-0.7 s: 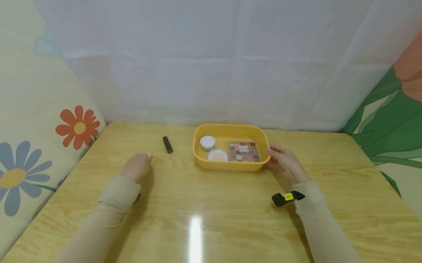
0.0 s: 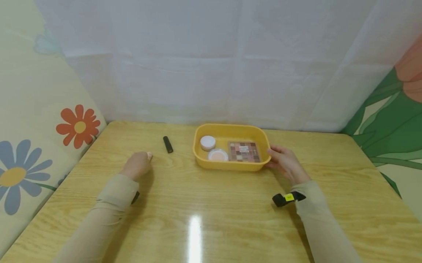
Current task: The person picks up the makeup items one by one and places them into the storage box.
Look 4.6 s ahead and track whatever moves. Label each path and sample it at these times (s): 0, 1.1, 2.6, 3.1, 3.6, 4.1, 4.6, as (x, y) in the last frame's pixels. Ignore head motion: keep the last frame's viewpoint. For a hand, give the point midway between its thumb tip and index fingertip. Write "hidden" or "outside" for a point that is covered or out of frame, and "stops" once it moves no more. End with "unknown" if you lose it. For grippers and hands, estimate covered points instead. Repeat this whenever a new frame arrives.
pink lip gloss tube: (150, 156) (151, 158) (161, 156) (169, 155) (179, 152) (188, 149) (196, 145)
left hand: (148, 160) (151, 163) (163, 161) (169, 162) (178, 158) (187, 152) (196, 149)

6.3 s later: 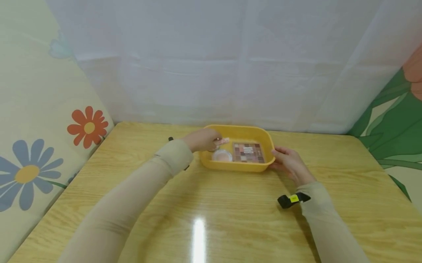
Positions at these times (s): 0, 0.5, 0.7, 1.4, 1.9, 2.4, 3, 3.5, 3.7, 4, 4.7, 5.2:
pink lip gloss tube: (222, 142) (227, 140) (231, 140) (238, 140) (243, 140) (246, 139) (246, 139) (248, 140) (250, 140) (252, 140) (245, 140) (245, 140)
left hand: (220, 147) (227, 143) (231, 143) (236, 141) (242, 141) (248, 140) (247, 141) (245, 146) (245, 146) (244, 146) (237, 133) (224, 131)

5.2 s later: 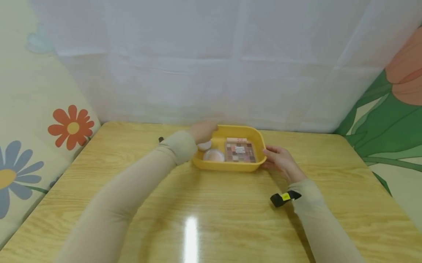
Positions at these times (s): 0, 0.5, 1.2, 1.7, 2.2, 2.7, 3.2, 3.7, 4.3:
left hand: (216, 131) (208, 129) (195, 135) (184, 139) (171, 141) (167, 151) (165, 149) stops

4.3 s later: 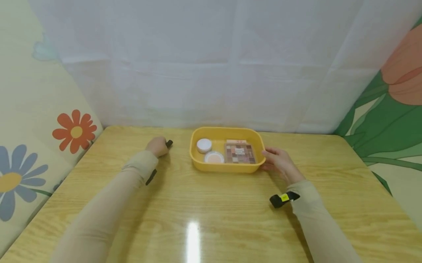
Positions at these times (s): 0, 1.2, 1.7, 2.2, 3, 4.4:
black lipstick tube: (168, 145) (178, 138) (185, 137) (196, 134) (211, 136) hidden
left hand: (166, 150) (176, 141) (184, 140) (193, 139) (205, 138) unknown

